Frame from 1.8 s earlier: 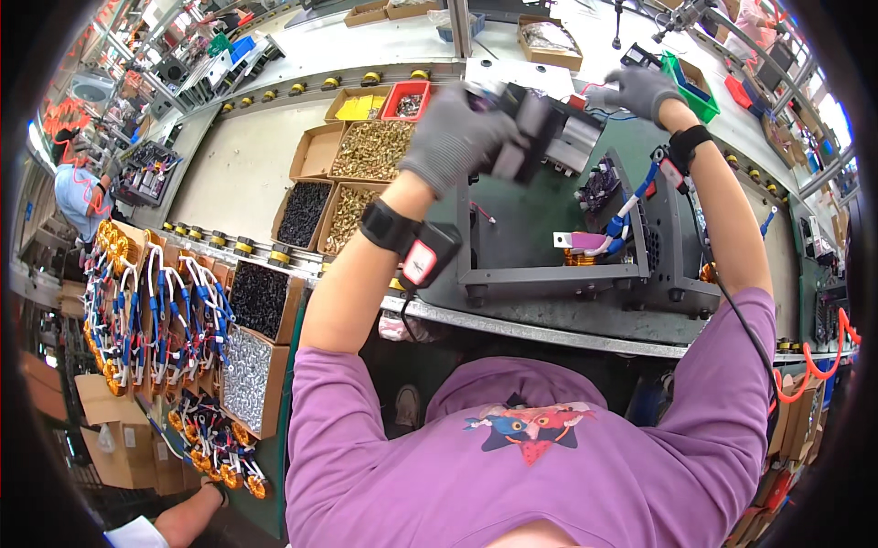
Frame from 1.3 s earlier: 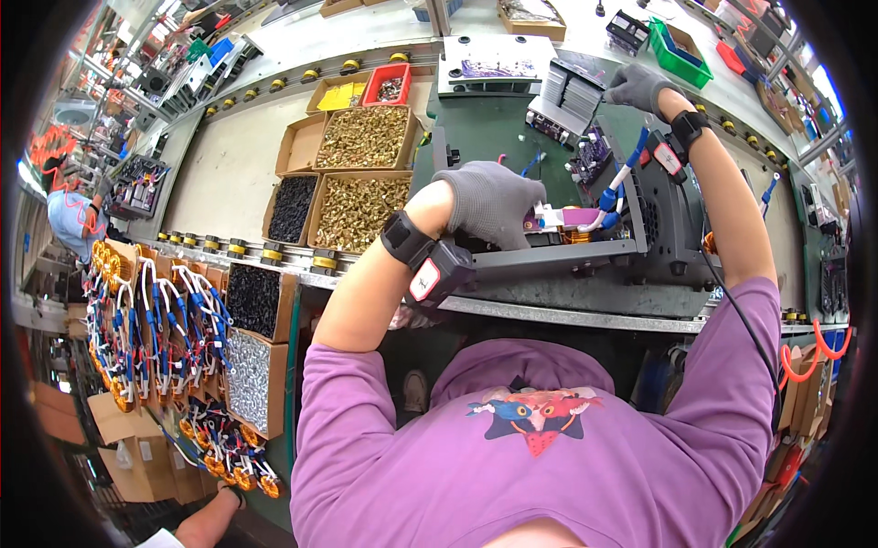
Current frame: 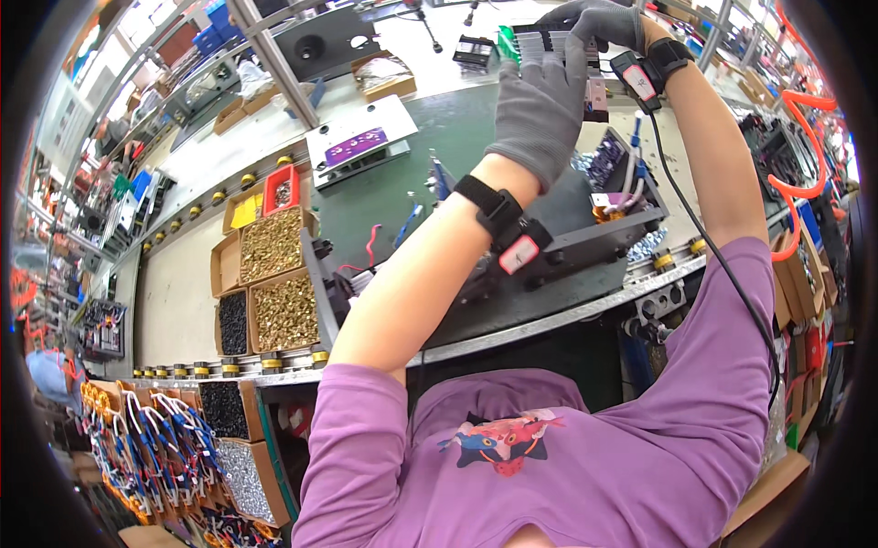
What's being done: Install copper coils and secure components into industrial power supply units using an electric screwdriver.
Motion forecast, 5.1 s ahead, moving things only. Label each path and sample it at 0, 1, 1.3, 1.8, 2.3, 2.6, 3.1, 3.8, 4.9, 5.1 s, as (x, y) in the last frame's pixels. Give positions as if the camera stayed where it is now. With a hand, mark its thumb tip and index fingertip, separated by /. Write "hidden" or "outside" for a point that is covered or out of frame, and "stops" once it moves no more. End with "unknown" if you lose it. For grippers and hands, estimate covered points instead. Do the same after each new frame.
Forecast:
dark gray power supply chassis: (368, 281) (368, 281) (413, 276) (399, 215) (390, 225) stops
dark gray power supply chassis: (597, 219) (581, 228) (524, 180) stops
purple circuit board with heatsinks: (359, 281) (359, 281) (394, 271) (403, 192) (357, 237) stops
purple circuit board with heatsinks: (562, 66) (585, 211) (525, 170) (515, 172) stops
silver power screwdriver with orange hose: hidden (666, 333) (666, 333) (650, 350) (635, 364) (600, 369) (524, 343) (520, 356) (455, 355) (436, 355)
handful of small black screws: hidden hidden hidden hidden hidden (229, 395) (219, 418) (224, 420) (403, 351) (377, 353)
left hand: (562, 101)/(564, 48) (571, 243)/(556, 203) (407, 314)/(376, 260) (413, 226)/(382, 221) (229, 383)/(225, 383) (243, 392)/(229, 388) (203, 409)/(205, 404) (200, 416)/(205, 414) (401, 315)/(416, 317) (369, 326)/(388, 320)
right hand: (576, 44)/(545, 24) (613, 201)/(613, 185) (575, 147)/(576, 133) (628, 340)/(615, 336) (648, 341)/(628, 319) (658, 364)/(617, 324) (586, 338)/(547, 292) (558, 340)/(538, 339) (489, 373)/(459, 316) (472, 371)/(444, 315)

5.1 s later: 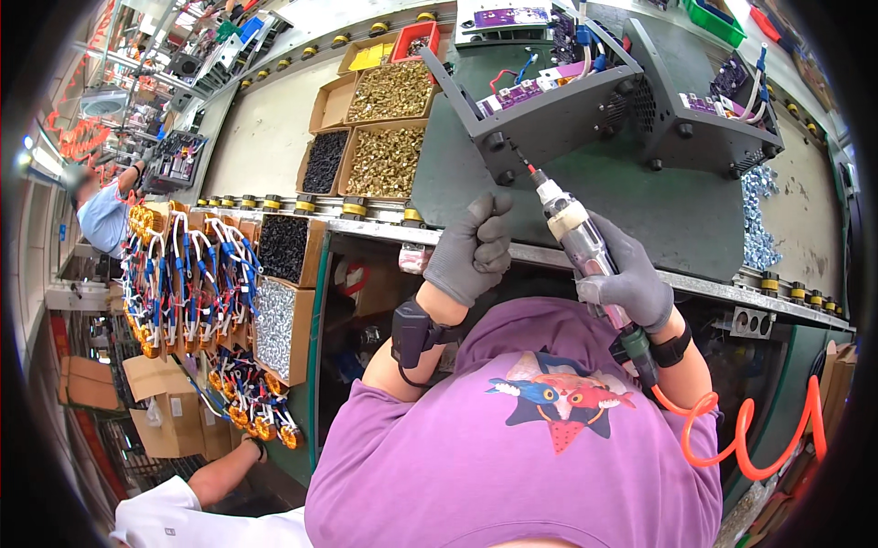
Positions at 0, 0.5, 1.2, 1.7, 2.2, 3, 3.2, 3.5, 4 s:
dark gray power supply chassis: (542, 103) (542, 103) (544, 116) (540, 117) (530, 135) stops
silver power screwdriver with orange hose: (584, 249) (565, 238) (554, 241) (545, 232) (549, 232) (560, 235) (570, 242) (587, 271) (607, 280)
handful of small black screws: (483, 230) (482, 222) hidden hidden hidden hidden (457, 204) (515, 215) (524, 213)
left hand: (485, 197)/(509, 199) (476, 189)/(500, 178) (480, 79)/(474, 80) (507, 77)/(496, 82) (507, 67)/(498, 69) (439, 73)/(451, 82) (461, 163)/(483, 184) (508, 171)/(534, 188) (514, 168)/(536, 191)
right hand: (585, 290)/(572, 218) (571, 270)/(553, 216) (548, 270)/(538, 214) (565, 277)/(548, 226) (566, 279)/(551, 225) (573, 290)/(558, 238) (590, 303)/(568, 250) (606, 341)/(582, 274) (620, 345)/(588, 281)

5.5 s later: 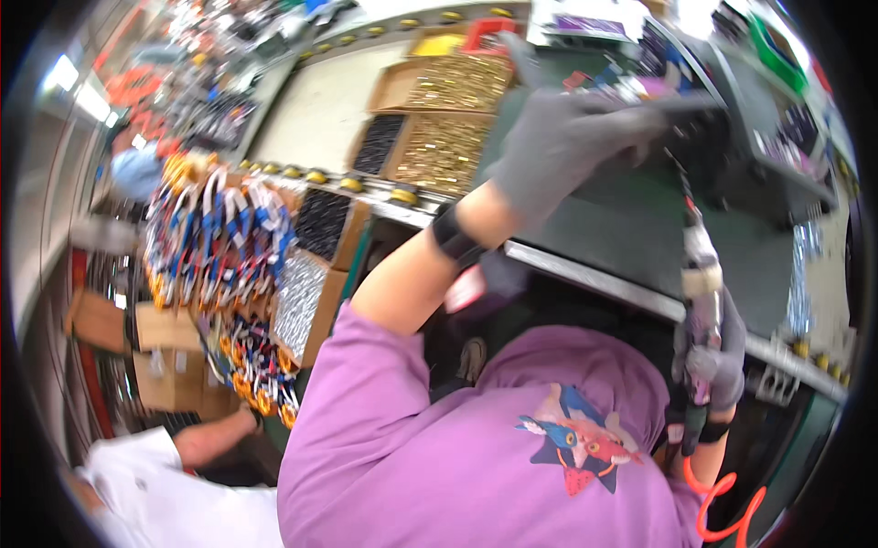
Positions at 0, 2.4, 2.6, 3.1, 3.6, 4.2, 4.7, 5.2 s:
dark gray power supply chassis: (631, 116) (624, 139) stops
purple circuit board with heatsinks: (617, 90) (598, 102) stops
silver power screwdriver with orange hose: (702, 301) (652, 323) (648, 325) (646, 324) (643, 322) (662, 276) (658, 262) (642, 313)
handful of small black screws: hidden (558, 224) (565, 218) (563, 229) (574, 232) (575, 239) (556, 236) (566, 227)
left hand: (639, 139)/(652, 130) (564, 184)/(585, 194) (565, 181)/(586, 192) (575, 183)/(592, 189) (582, 182)/(599, 205) (594, 204)/(607, 213) (564, 198)/(582, 200) (579, 187)/(592, 199)
right hand: (693, 350)/(692, 280) (660, 376)/(634, 303) (658, 378)/(633, 304) (657, 378)/(631, 303) (650, 373)/(630, 299) (653, 298)/(658, 244) (651, 286)/(654, 240) (647, 359)/(628, 292)

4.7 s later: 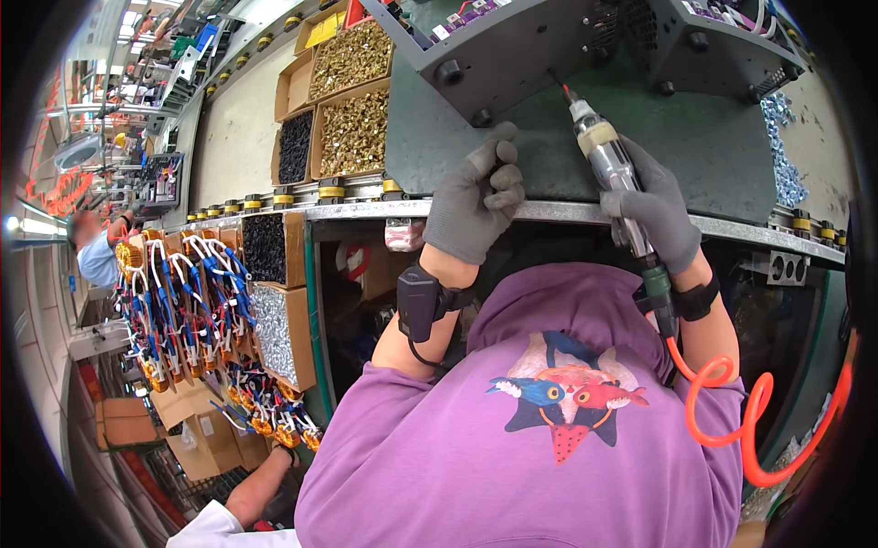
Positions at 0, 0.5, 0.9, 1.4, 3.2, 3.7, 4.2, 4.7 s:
silver power screwdriver with orange hose: (613, 171) (609, 235) (603, 242) (604, 242) (593, 243) (596, 231) (576, 199) (622, 261)
handful of small black screws: (490, 178) (496, 165) (480, 173) (479, 169) (484, 167) (501, 155) (471, 180) (493, 165)
left hand: (484, 136)/(506, 130) (495, 118)/(515, 126) (488, 132)/(507, 144) (499, 140)/(504, 152) (476, 113)/(501, 125) (501, 124)/(517, 130) (459, 136)/(484, 138) (479, 114)/(512, 127)
right hand: (611, 200)/(603, 148) (627, 287)/(589, 214) (627, 293)/(583, 222) (614, 294)/(581, 213) (607, 295)/(575, 204) (599, 293)/(590, 181) (574, 246)/(567, 147) (623, 318)/(586, 219)

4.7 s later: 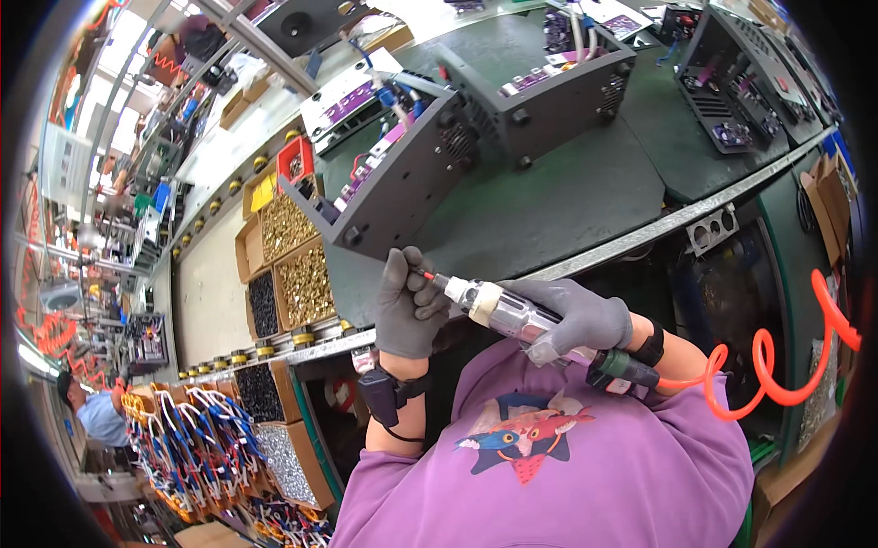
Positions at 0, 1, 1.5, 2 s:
silver power screwdriver with orange hose: (524, 319) (636, 193) (637, 188) (636, 178)
handful of small black screws: (409, 288) (525, 252) (515, 268) (511, 261)
left hand: (387, 253)/(412, 255) (531, 220)/(543, 213) (521, 229)/(532, 222) (507, 214)/(521, 237)
right hand: (537, 360)/(490, 300) (649, 215)/(615, 173) (650, 210)/(618, 172) (651, 195)/(614, 170)

